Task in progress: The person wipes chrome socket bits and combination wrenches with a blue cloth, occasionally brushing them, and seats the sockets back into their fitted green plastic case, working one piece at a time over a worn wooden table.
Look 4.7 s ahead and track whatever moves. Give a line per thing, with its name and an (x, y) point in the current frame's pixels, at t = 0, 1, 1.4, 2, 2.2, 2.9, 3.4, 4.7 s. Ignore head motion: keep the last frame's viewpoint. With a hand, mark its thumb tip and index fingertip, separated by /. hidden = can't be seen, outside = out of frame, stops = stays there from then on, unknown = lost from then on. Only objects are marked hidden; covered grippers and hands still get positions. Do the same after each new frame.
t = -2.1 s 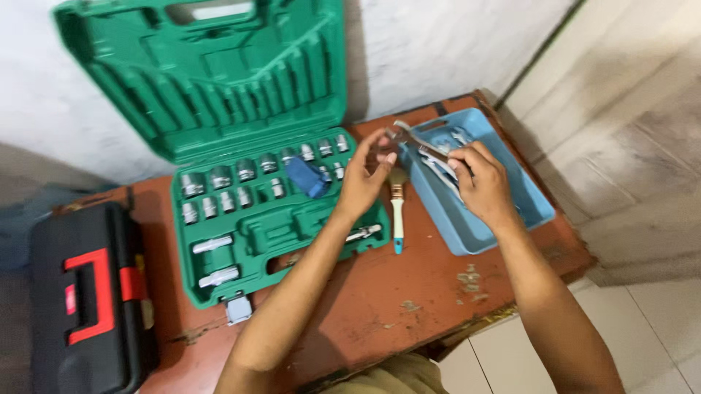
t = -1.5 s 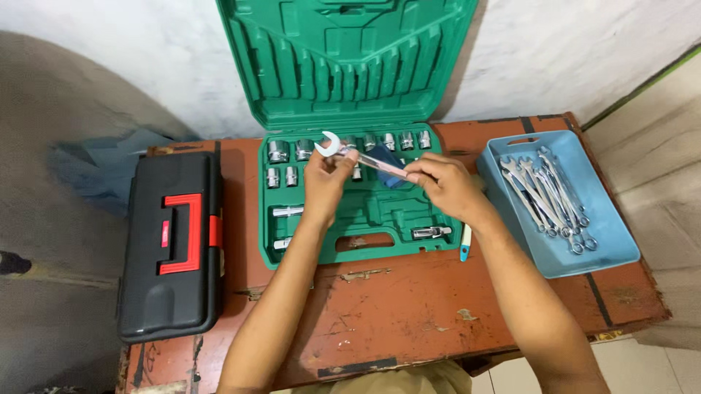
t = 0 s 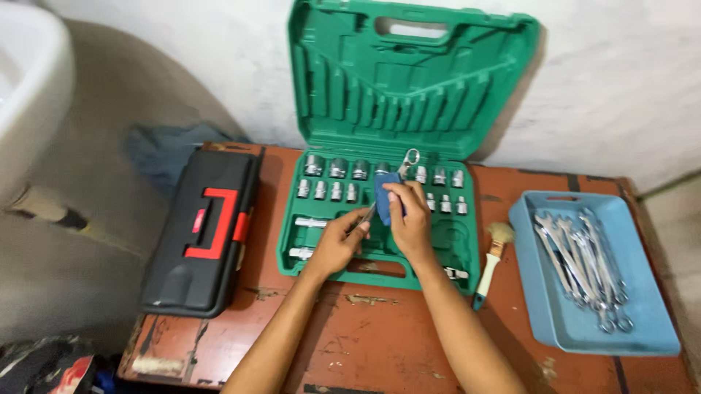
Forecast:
large chrome combination wrench: (388, 188) (392, 205) (388, 210) (377, 201) (387, 199) (366, 188) (379, 195) (368, 197)
folded blue cloth: (387, 194) (391, 222) (390, 225) (350, 254) (371, 240) (354, 251) (371, 241) (346, 253)
left hand: (369, 224)/(375, 208) (356, 228)/(373, 222) (347, 226)/(369, 225) (325, 217)/(355, 217) (331, 220)/(369, 218) (316, 215)/(359, 214) (326, 221)/(368, 222) (313, 222)/(358, 220)
right hand: (392, 193)/(388, 186) (385, 220)/(390, 215) (383, 221)/(388, 217) (346, 257)/(347, 251) (361, 239)/(363, 234) (348, 254)/(351, 249) (364, 239)/(367, 234) (340, 258)/(341, 252)

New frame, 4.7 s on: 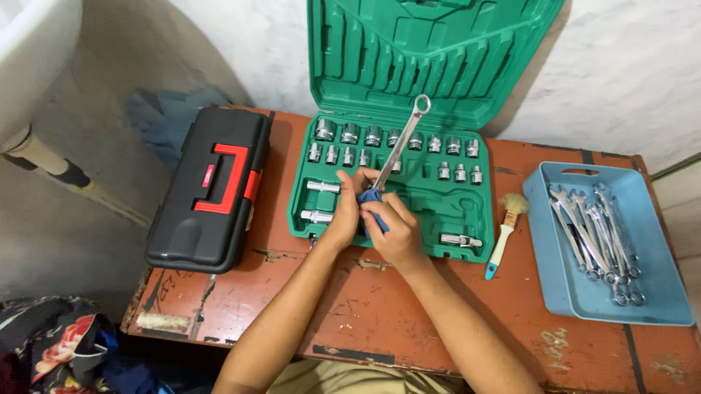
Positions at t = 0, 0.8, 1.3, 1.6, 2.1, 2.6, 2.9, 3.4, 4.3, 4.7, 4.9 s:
large chrome combination wrench: (396, 153) (392, 152) (390, 153) (412, 160) (422, 166) (432, 178) (417, 161) (454, 195) (423, 177) (426, 190) (434, 194)
folded blue cloth: (372, 207) (379, 196) (376, 204) (409, 186) (425, 179) (449, 173) (391, 200) (461, 173) (439, 185) (447, 178) (486, 169)
left hand: (341, 174)/(383, 179) (340, 174)/(383, 175) (340, 168)/(382, 172) (364, 182)/(397, 188) (374, 184)/(405, 194) (385, 195)/(412, 203) (367, 181)/(391, 193) (397, 201)/(419, 199) (390, 202)/(407, 183) (396, 204)/(412, 192) (408, 216)/(420, 195)
right hand: (365, 212)/(367, 206) (373, 196)/(377, 192) (369, 208)/(372, 202) (403, 183)/(408, 178) (416, 178)/(421, 174) (436, 171)/(441, 169) (385, 204)/(389, 201) (456, 170)/(464, 166) (434, 182)/(441, 182) (445, 176)/(451, 176) (476, 166)/(483, 164)

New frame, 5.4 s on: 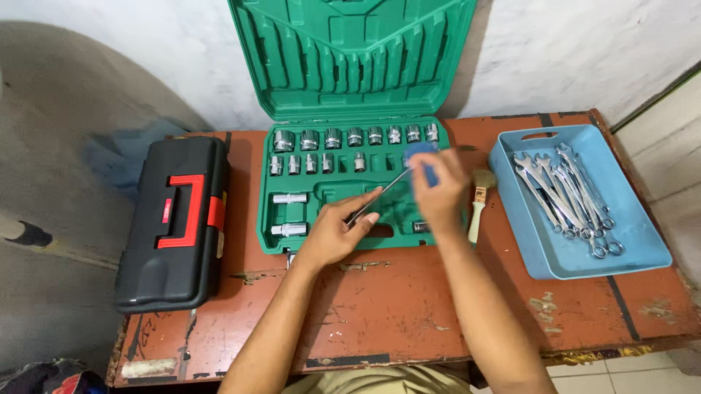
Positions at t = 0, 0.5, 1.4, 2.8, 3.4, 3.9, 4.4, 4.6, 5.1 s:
large chrome combination wrench: (389, 187) (391, 186) (382, 176) (376, 174) (371, 175) (396, 194) (404, 192) (395, 188) (388, 182)
folded blue cloth: (422, 161) (434, 162) (458, 163) (363, 204) (361, 206) (442, 164) (478, 155) (434, 169) (423, 178)
left hand: (376, 218)/(379, 187) (374, 221)/(375, 193) (359, 197)/(372, 185) (332, 186)/(365, 187) (339, 188)/(360, 184) (382, 223)/(386, 205) (378, 223)/(387, 204) (373, 216)/(383, 198) (364, 205)/(377, 193)
right hand: (411, 161)/(415, 161) (423, 158)/(428, 156) (461, 158)/(460, 156) (357, 204)/(361, 198) (354, 206)/(358, 201) (430, 161)/(435, 162) (474, 145)/(474, 146) (435, 164)/(438, 162) (436, 159)/(431, 161)

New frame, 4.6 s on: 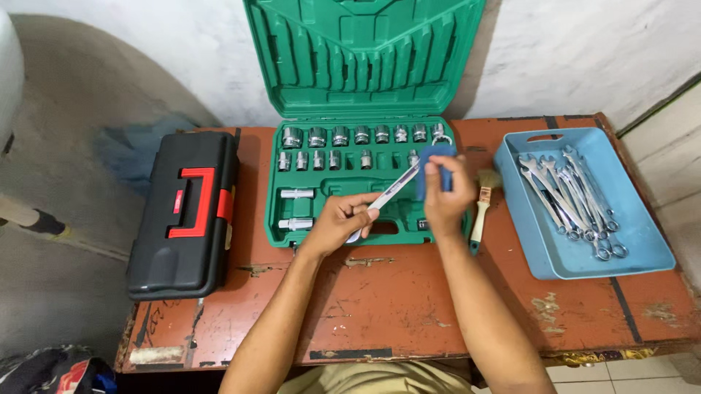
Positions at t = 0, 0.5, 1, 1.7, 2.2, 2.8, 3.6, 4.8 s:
large chrome combination wrench: (398, 185) (391, 179) (395, 173) (367, 160) (402, 185) (406, 194) (383, 175) (381, 178)
folded blue cloth: (436, 167) (424, 177) (393, 184) (344, 211) (429, 165) (473, 161) (374, 196) (366, 200)
left hand: (375, 212)/(385, 195) (366, 202)/(379, 190) (342, 183)/(382, 203) (315, 184)/(368, 180) (387, 218)/(396, 204) (379, 223)/(390, 206) (351, 191)/(363, 202) (349, 183)/(361, 216)
right hand: (438, 162)/(440, 161) (439, 158)/(434, 160) (382, 182)/(387, 179) (341, 212)/(344, 207) (418, 165)/(422, 164) (466, 157)/(471, 154) (365, 197)/(369, 192) (358, 205)/(359, 199)

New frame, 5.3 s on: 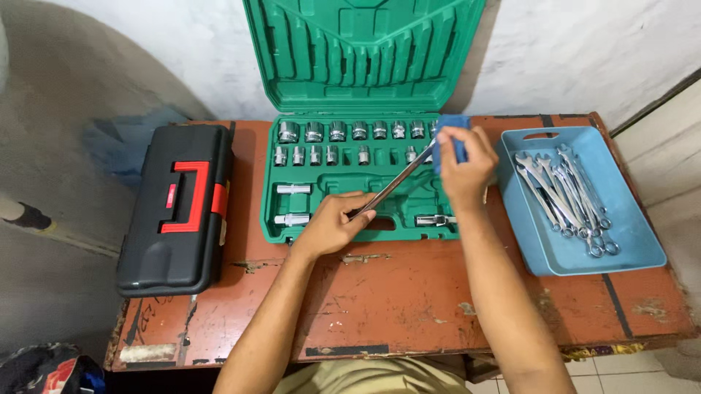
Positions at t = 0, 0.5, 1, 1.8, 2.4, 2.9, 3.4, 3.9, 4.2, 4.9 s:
large chrome combination wrench: (399, 181) (400, 181) (392, 173) (386, 172) (395, 150) (376, 136) (384, 134) (427, 118) (361, 87) (296, 42)
folded blue cloth: (451, 140) (455, 140) (410, 160) (430, 161) (428, 180) stops
left hand: (370, 212)/(379, 193) (379, 213)/(391, 201) (353, 192)/(380, 192) (350, 178)/(364, 182) (354, 165)/(369, 159) (335, 123)/(340, 115) (388, 121)/(393, 103) (390, 139)/(397, 124) (322, 114)/(326, 101) (270, 73)/(280, 67)
right hand: (436, 133)/(442, 131) (451, 133)/(453, 131) (396, 162)/(399, 162) (434, 155)/(429, 151) (421, 125)/(418, 119) (417, 148)/(415, 148) (431, 109)/(422, 100) (479, 61)/(471, 57) (389, 42)/(386, 15) outside

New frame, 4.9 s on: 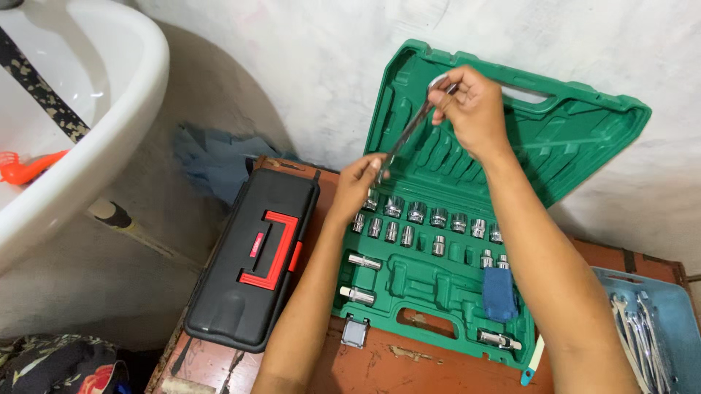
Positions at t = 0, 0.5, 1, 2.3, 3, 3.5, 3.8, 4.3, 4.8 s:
large chrome combination wrench: (407, 131) (394, 111) (391, 113) (375, 128) stops
chrome combination wrench: hidden hidden hidden hidden outside (677, 385) outside outside (596, 322)
left hand: (379, 161)/(388, 155) (379, 157)/(359, 136) (383, 154)/(364, 138) (377, 160)/(358, 136) (649, 378)/(656, 370) (638, 361)/(643, 358) (635, 357)/(650, 354) (612, 341)/(618, 333) (533, 314)/(521, 319)
right hand: (432, 93)/(438, 86) (417, 80)/(414, 75) (409, 85)/(403, 73) (464, 156)/(473, 126) outside outside outside outside (652, 347)/(675, 332)

